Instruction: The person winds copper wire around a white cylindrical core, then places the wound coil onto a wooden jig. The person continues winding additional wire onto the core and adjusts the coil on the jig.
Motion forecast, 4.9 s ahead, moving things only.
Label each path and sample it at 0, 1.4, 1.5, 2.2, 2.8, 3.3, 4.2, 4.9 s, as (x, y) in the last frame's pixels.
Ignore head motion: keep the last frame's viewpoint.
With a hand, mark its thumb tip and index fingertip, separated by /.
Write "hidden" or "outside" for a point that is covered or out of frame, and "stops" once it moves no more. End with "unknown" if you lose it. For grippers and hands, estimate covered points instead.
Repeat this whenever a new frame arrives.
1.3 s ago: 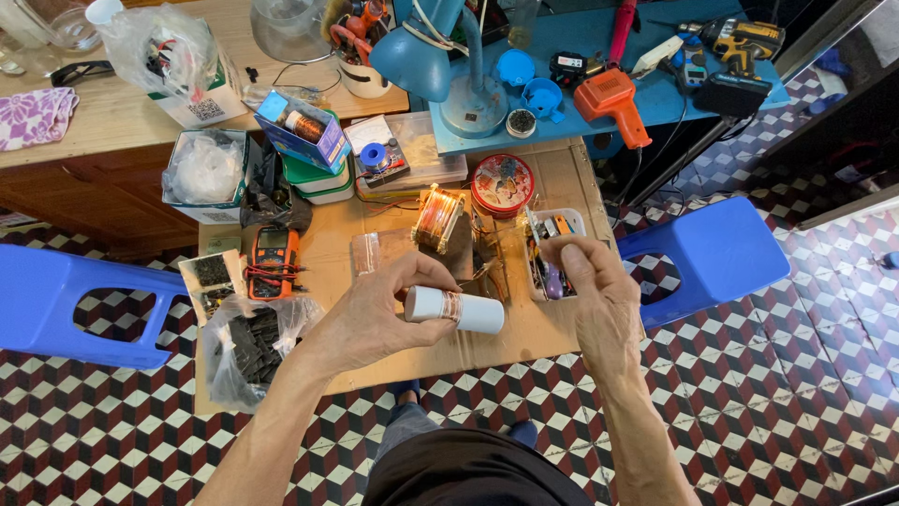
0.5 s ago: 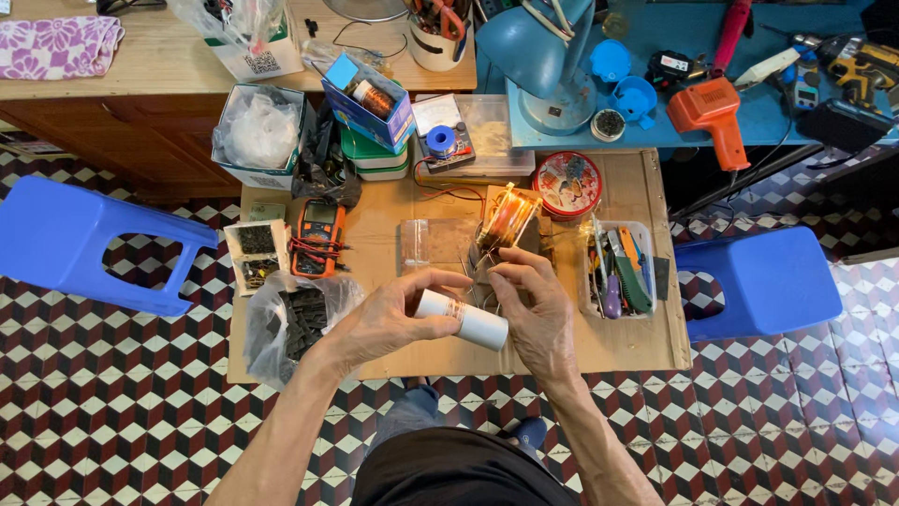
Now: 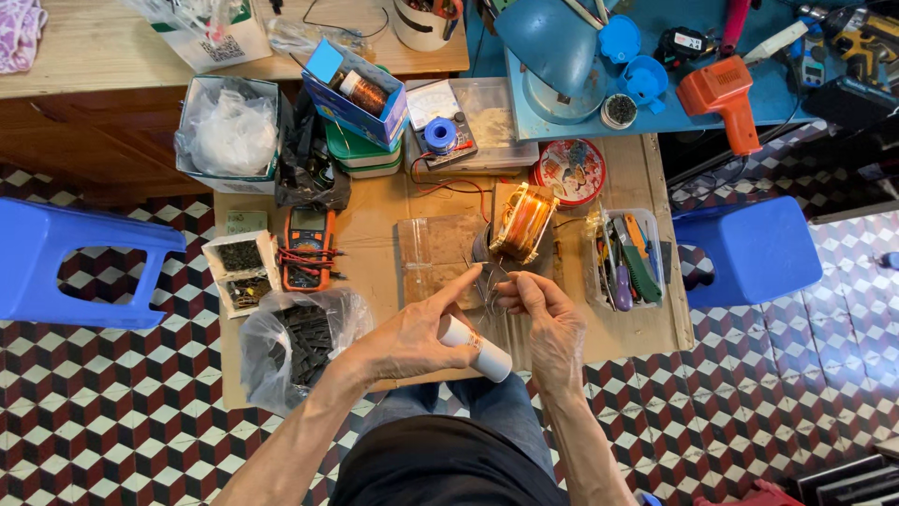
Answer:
white cylindrical core wound with copper wire: (476, 350) (466, 393) (468, 379) (455, 308) (458, 338) (472, 349) (533, 325) (531, 268)
left hand: (470, 357)/(475, 266) (463, 390)/(495, 311) (468, 378)/(501, 302) (457, 310)/(490, 240) (450, 347)/(495, 275) (448, 364)/(498, 325) (525, 332)/(526, 309) (530, 278)/(532, 260)
right hand: (526, 281)/(510, 275) (656, 350)/(663, 321) (656, 357)/(679, 326) (717, 392)/(702, 350) (665, 370)/(681, 343) (503, 358)/(504, 338) (529, 363)/(522, 363) (639, 440)/(629, 426)

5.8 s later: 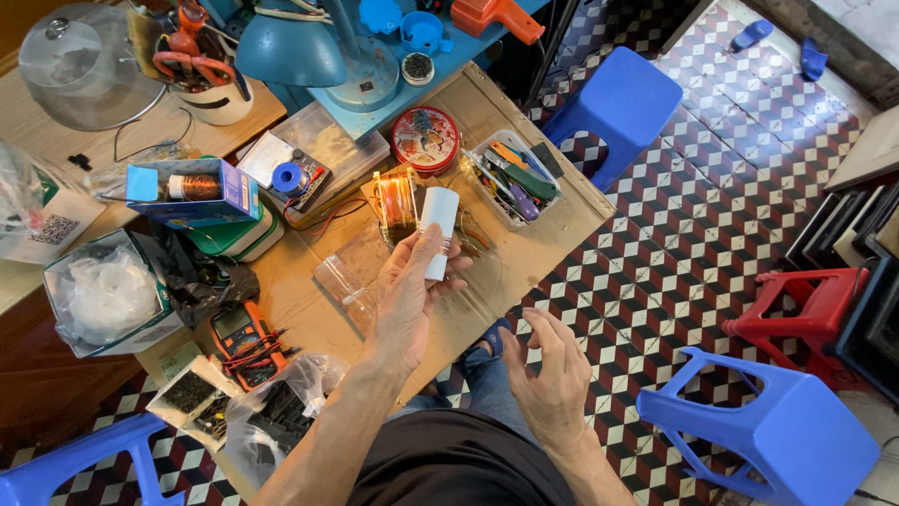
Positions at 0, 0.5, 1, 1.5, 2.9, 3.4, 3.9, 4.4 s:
white cylindrical core wound with copper wire: (435, 232) (483, 240) (514, 274) (542, 316) (465, 328) (466, 327) (475, 344) (468, 341)
left hand: (430, 234)/(444, 235) (471, 241)/(489, 246) (494, 273)/(522, 272) (525, 315)/(546, 309) (445, 340)/(468, 312) (449, 340)/(469, 309) (472, 357)/(474, 331) (470, 358)/(467, 324)
right hand: (506, 333)/(530, 316) (569, 352)/(576, 345) (650, 375)/(635, 371) (734, 424)/(711, 413) (689, 446)/(646, 442) (714, 418)/(666, 372) (608, 419)/(661, 330) (588, 389)/(623, 326)

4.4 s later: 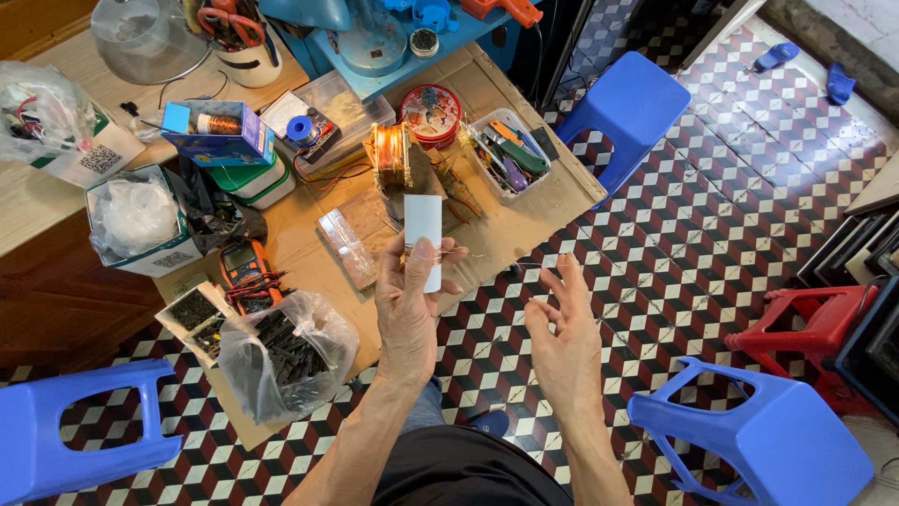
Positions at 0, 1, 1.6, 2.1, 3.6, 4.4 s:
white cylindrical core wound with copper wire: (423, 242) (425, 241) (418, 239) (414, 243) (486, 304) (476, 237)
left hand: (420, 250)/(426, 233) (415, 244)/(429, 235) (421, 246)/(415, 228) (410, 246)/(416, 234) (469, 321)/(475, 285) (468, 245)/(463, 234)
right hand: (530, 303)/(570, 254) (571, 299)/(592, 234) (516, 313)/(557, 244) (589, 293)/(536, 350) (568, 268)/(557, 274) (556, 295)/(539, 296)

